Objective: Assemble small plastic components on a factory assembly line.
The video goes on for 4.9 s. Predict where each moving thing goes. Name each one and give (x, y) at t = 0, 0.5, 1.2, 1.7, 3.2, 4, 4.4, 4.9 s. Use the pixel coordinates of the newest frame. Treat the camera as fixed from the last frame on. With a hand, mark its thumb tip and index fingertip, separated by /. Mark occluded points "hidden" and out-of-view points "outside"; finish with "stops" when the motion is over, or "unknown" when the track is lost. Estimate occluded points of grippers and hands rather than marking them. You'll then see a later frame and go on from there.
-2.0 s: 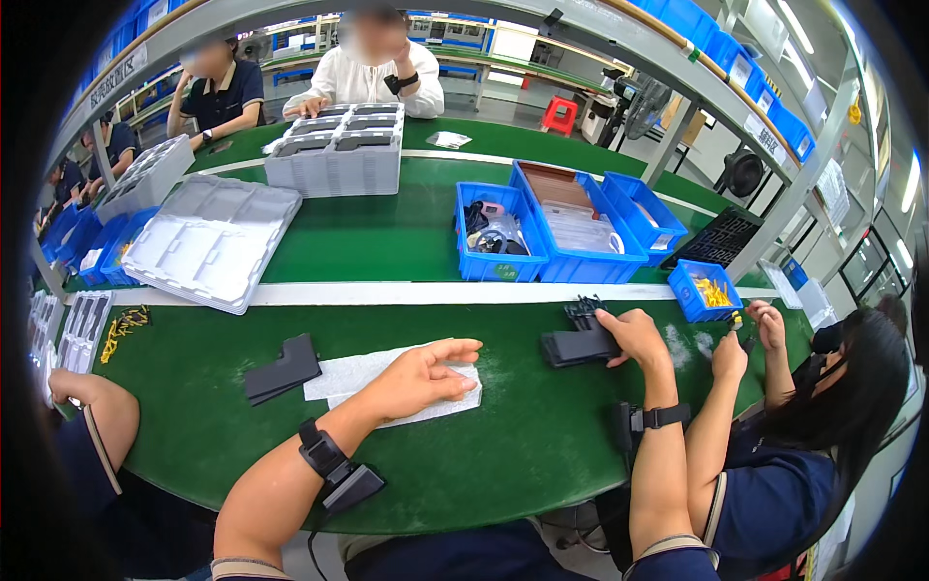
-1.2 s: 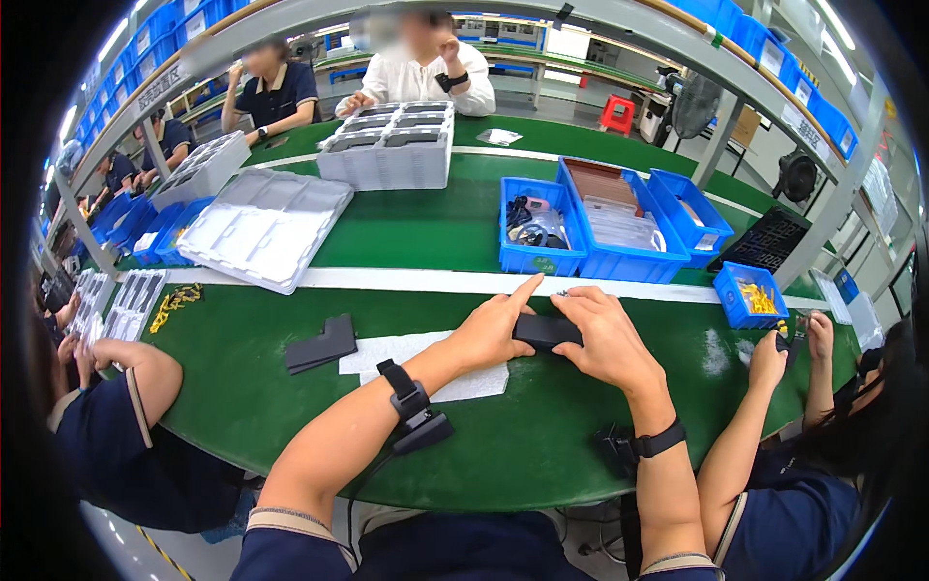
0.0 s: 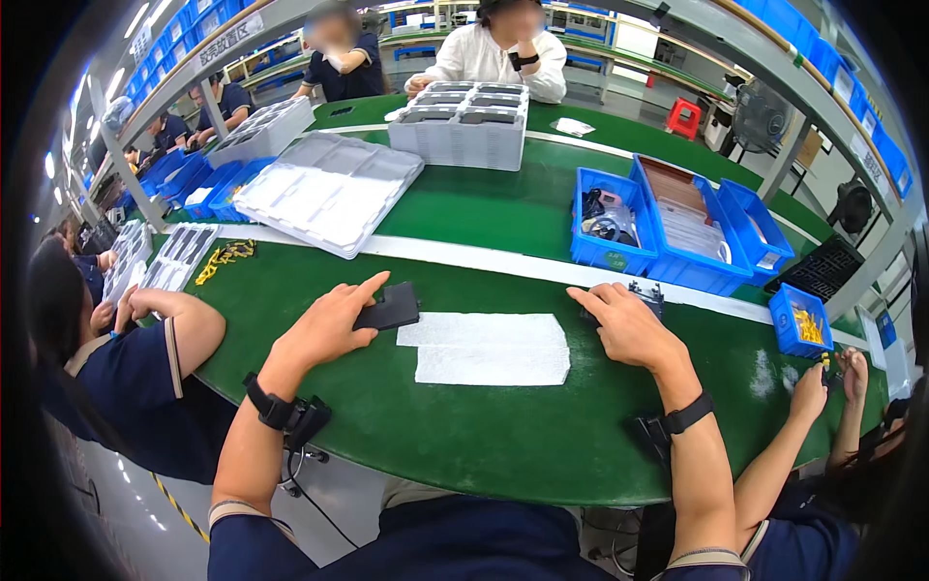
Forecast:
black L-shaped plastic shell: (594, 312) (587, 317) (603, 317) (610, 315) (550, 317) (550, 329) (537, 324) (530, 328)
left hand: (372, 338)/(388, 275) (517, 346)/(540, 301) (543, 347)/(553, 324) (542, 349)/(551, 327) (528, 331)/(544, 303) (518, 334)/(531, 312) (510, 332)/(521, 309) (504, 341)/(516, 318)
right hand: (607, 323)/(577, 292) (604, 329)/(577, 286) (615, 335)/(596, 276) (617, 334)/(613, 298) (566, 342)/(564, 313) (565, 329)/(569, 320) (541, 329)/(547, 333) (536, 332)/(539, 335)

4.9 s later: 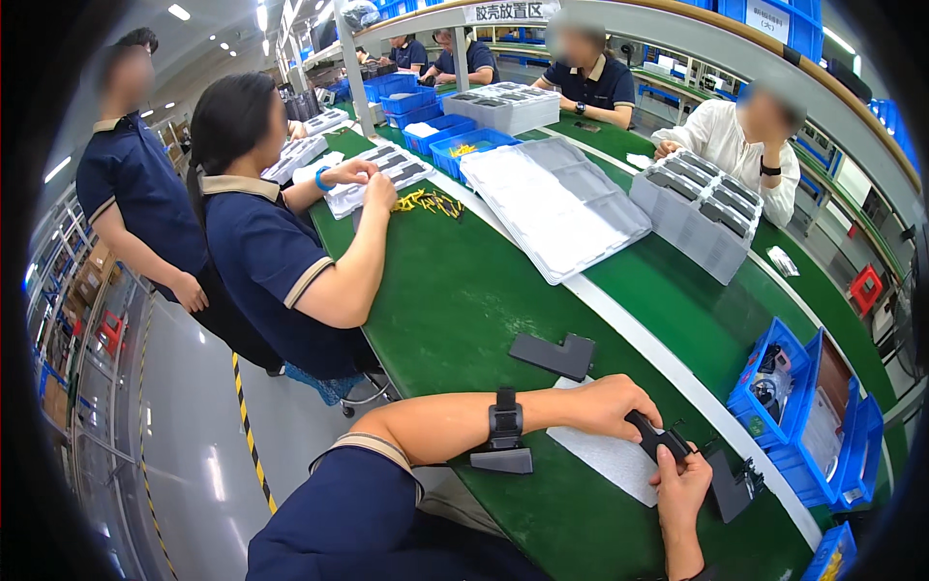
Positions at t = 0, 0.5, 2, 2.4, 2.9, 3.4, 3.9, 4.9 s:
left hand: (634, 438)/(655, 425) (633, 438)/(656, 422) (635, 428)/(657, 407) (635, 426)/(658, 406) (639, 425)/(661, 408) (639, 431)/(662, 412) (643, 443)/(658, 418) (666, 442)/(670, 427)
right hand: (660, 446)/(661, 450) (661, 447)/(662, 448) (661, 431)/(668, 432) (661, 434)/(668, 436) (666, 432)/(671, 434) (666, 439)/(669, 441) (661, 440)/(661, 443) (670, 450)/(671, 447)

